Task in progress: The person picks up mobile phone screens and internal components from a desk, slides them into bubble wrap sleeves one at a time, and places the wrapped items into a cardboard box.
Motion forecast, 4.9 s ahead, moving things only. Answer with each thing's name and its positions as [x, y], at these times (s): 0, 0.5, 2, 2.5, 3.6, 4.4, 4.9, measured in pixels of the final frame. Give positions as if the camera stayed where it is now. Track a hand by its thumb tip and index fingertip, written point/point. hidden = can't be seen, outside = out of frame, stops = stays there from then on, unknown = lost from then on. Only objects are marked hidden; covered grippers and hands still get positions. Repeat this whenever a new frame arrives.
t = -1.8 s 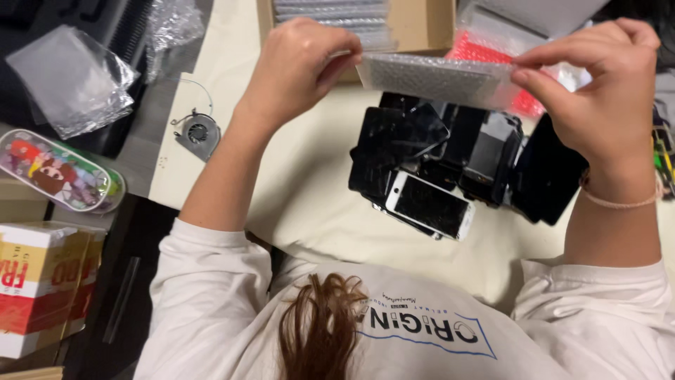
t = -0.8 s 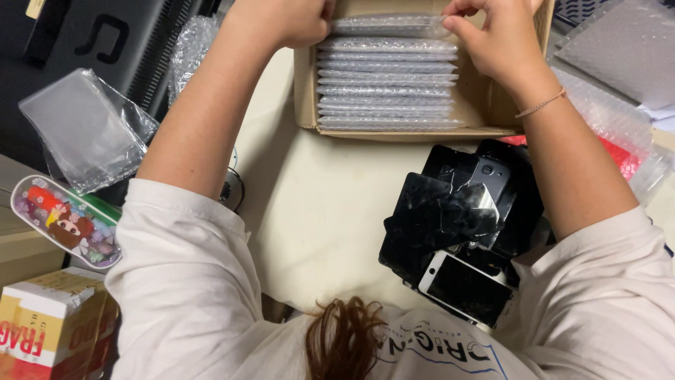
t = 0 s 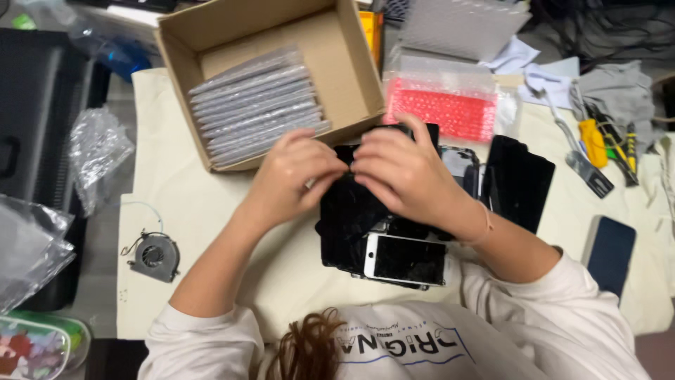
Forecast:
clear bubble wrap sleeve: [443, 72] [443, 72] [465, 252] [434, 302] [434, 285] [415, 272] [374, 254]
left hand: [341, 171]/[346, 165] [449, 139]/[446, 105] [430, 275]/[400, 231] [434, 339]/[473, 285] [426, 308]/[451, 260] [412, 299]/[425, 247] [376, 282]/[376, 231]
right hand: [358, 173]/[355, 167] [487, 161]/[490, 150] [496, 278]/[494, 274] [467, 322]/[466, 320] [513, 230]/[541, 231] [492, 215]/[530, 211] [551, 219]/[551, 213]

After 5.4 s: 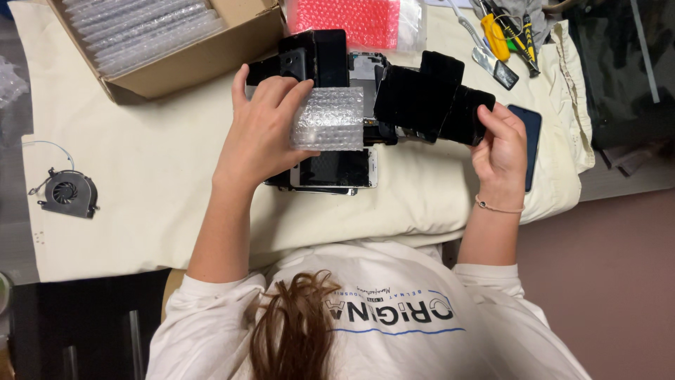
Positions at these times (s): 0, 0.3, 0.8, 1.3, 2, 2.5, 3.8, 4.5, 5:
clear bubble wrap sleeve: [308, 118] [303, 120] [302, 118] [305, 118] [312, 122] [317, 121] [344, 130] [353, 133] [352, 159]
phone screen with orange flex cable: [432, 104] [438, 104] [447, 90] [428, 127] [413, 143] [405, 135] [369, 133] [363, 134] [357, 160]
left hand: [318, 157]/[309, 85] [314, 157]/[303, 86] [311, 157]/[301, 84] [316, 160]/[302, 84] [319, 158]/[314, 84] [333, 156]/[331, 86] [347, 150]/[359, 93] [359, 166]/[364, 100] [373, 183]/[375, 167]
right hand: [478, 109]/[476, 107] [479, 114]/[479, 115] [457, 134]/[473, 126] [462, 150]/[468, 158] [465, 159]/[458, 170] [460, 144]/[462, 114] [421, 146]/[421, 120] [419, 150]/[420, 126] [388, 159]/[395, 148]

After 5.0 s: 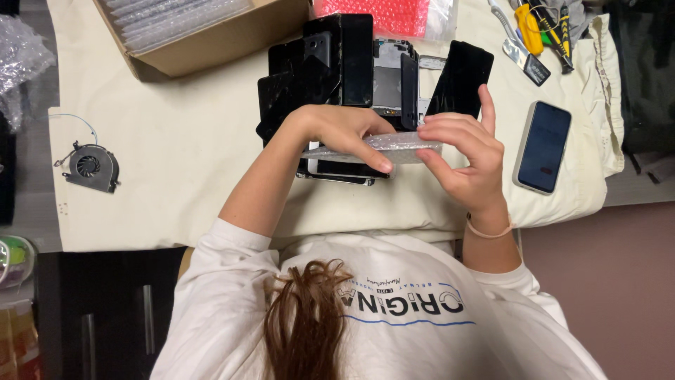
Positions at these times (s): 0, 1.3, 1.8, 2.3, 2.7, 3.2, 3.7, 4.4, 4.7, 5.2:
clear bubble wrap sleeve: [374, 147] [406, 94] outside outside outside outside outside outside outside outside
phone screen with orange flex cable: [378, 148] [406, 95] outside outside outside outside outside outside outside outside
left hand: [395, 172]/[396, 156] [340, 90]/[340, 88] outside outside outside outside outside outside outside [354, 19]/outside
right hand: [412, 148]/[420, 137] [459, 73]/[475, 79] outside outside outside outside outside outside outside [375, 51]/[375, 44]

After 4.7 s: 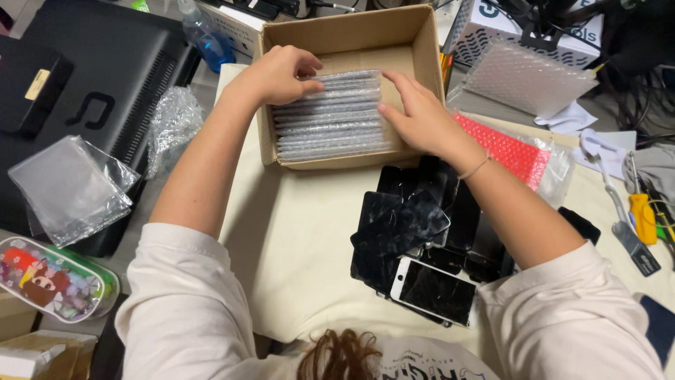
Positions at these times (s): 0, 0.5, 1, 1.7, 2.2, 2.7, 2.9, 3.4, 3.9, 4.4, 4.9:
red bubble wrap sleeve: [498, 150] [498, 150] [492, 156] [593, 139] [460, 284] [424, 302] [421, 302] [412, 275] [445, 251] [438, 250] [432, 249]
phone screen with black flex cable: [578, 224] [578, 224] [578, 224] [578, 224] [578, 224] [578, 224] [578, 224] [578, 224] [562, 265] [573, 272] [570, 264]
left hand: [323, 87]/[321, 66] [471, 186]/[481, 168] [480, 145]/[464, 126] [537, 156]/[539, 107] [453, 349]/[505, 286] [429, 361]/[456, 306] [427, 348]/[449, 306] [413, 316]/[443, 282] [453, 293]/[480, 254] [449, 294]/[474, 253] [443, 295]/[465, 250]
right hand: [382, 108]/[385, 71] [483, 218]/[485, 211] [535, 177]/[538, 181] [646, 192]/[656, 182] [515, 328]/[518, 311] [482, 350]/[480, 333] [478, 351]/[474, 336] [566, 304]/[571, 318] [537, 286]/[573, 305] [584, 299]/[590, 306] [588, 301]/[583, 304]

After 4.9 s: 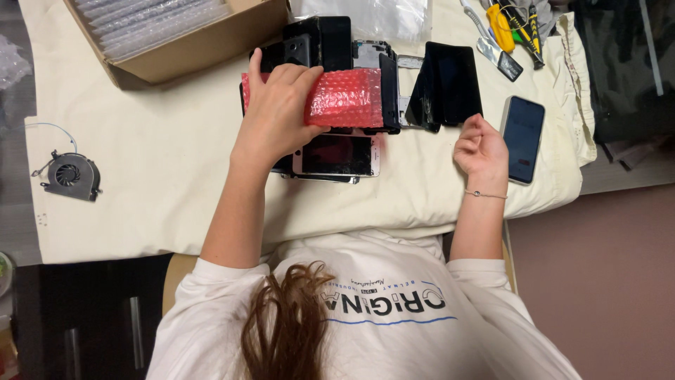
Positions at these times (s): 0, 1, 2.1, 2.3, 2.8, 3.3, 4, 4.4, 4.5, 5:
red bubble wrap sleeve: [313, 99] [312, 98] [310, 88] [327, 94] [340, 98] [346, 100] [361, 100] [399, 66] [406, 70] [394, 97]
phone screen with black flex cable: [455, 84] [448, 76] [436, 100] [423, 98] [394, 103] [370, 107] [366, 103] [393, 71] [401, 75] [392, 106]
left hand: [324, 128]/[320, 70] [325, 132]/[322, 67] [334, 129]/[326, 47] [343, 134]/[340, 53] [354, 141]/[352, 58] [357, 140]/[357, 62] [374, 132]/[372, 58] [416, 101]/[345, 51] [426, 108]/[350, 58] [386, 61]/outside
right hand: [478, 114]/[474, 117] [480, 97]/[490, 85] [473, 110]/[501, 81] [462, 108]/[489, 80] [437, 107]/[454, 80] [425, 110]/[430, 84] [417, 100]/[421, 83] [422, 103]/[441, 81] [427, 93]/[445, 77] [430, 84]/[452, 48]

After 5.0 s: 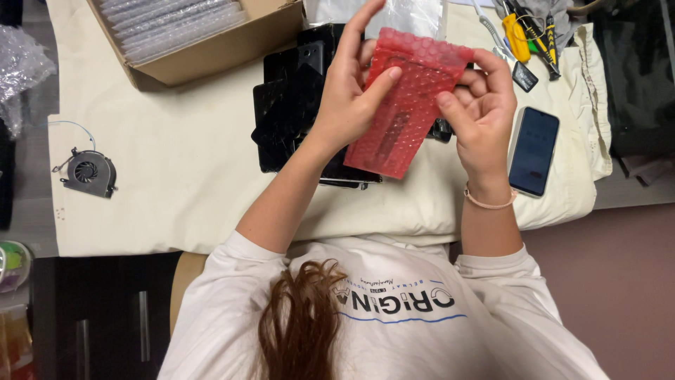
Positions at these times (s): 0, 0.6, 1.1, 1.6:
red bubble wrap sleeve: [406, 102] [404, 57] [435, 61] [309, 35]
phone screen with black flex cable: [403, 111] [404, 61] [435, 63] [309, 37]
left hand: [400, 67]/[384, 6] [404, 68]/[406, 83] [379, 65]/[383, 57] [237, 34]/[209, 12]
right hand: [442, 91]/[466, 55] [432, 93]/[423, 81] [402, 109]/[400, 98] [373, 23]/[378, 6]

